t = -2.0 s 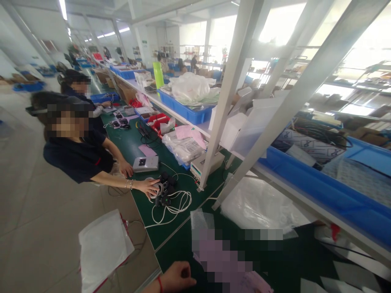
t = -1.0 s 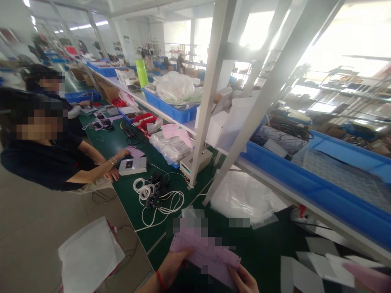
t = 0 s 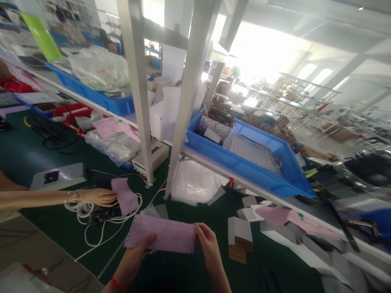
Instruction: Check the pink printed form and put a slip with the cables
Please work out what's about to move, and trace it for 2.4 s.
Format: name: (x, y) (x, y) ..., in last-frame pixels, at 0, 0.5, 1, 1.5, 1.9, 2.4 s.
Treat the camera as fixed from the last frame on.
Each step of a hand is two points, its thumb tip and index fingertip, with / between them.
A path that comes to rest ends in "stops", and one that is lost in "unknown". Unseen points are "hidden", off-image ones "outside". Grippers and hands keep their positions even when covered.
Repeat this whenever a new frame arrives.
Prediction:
pink printed form: (161, 234) (180, 207) (198, 185) (162, 194) (128, 203) (124, 156)
left hand: (154, 235)/(149, 228) (174, 207)/(171, 202) (189, 184)/(186, 182) unknown
right hand: (197, 225)/(192, 228) (230, 177)/(224, 183) (227, 192)/(218, 202) (225, 175)/(219, 184) (208, 188)/(200, 193) (116, 161)/(121, 166)

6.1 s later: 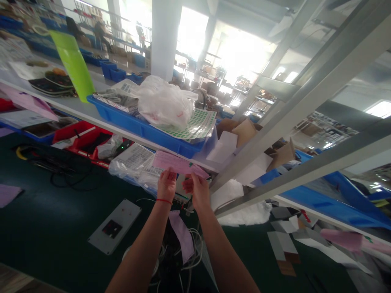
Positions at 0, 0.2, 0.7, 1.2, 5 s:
pink printed slip: (182, 234) (182, 234) (182, 234) (186, 234) (225, 284)
left hand: (167, 171)/(165, 173) (150, 198)/(148, 199) (164, 264)/(159, 266) (188, 232)/(187, 240) (188, 273)/(180, 268)
right hand: (191, 172)/(186, 177) (204, 211)/(200, 215) (216, 286)/(215, 291) outside outside

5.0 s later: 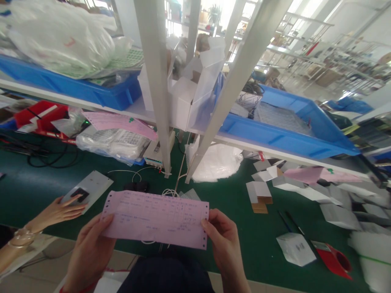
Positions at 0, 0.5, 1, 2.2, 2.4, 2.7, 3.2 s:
pink printed slip: (156, 220) (156, 220) (157, 212) (163, 212) (162, 214) (175, 216) hidden
left hand: (113, 215)/(112, 212) (111, 215)/(114, 215) (124, 210)/(123, 208) (135, 210)/(140, 216) (135, 214)/(139, 220) (140, 227)/(141, 233) (137, 251)/(134, 260)
right hand: (202, 220)/(202, 226) (203, 220)/(202, 226) (198, 209)/(196, 215) (186, 211)/(186, 213) (184, 214)/(184, 215) (194, 217)/(195, 217) unknown

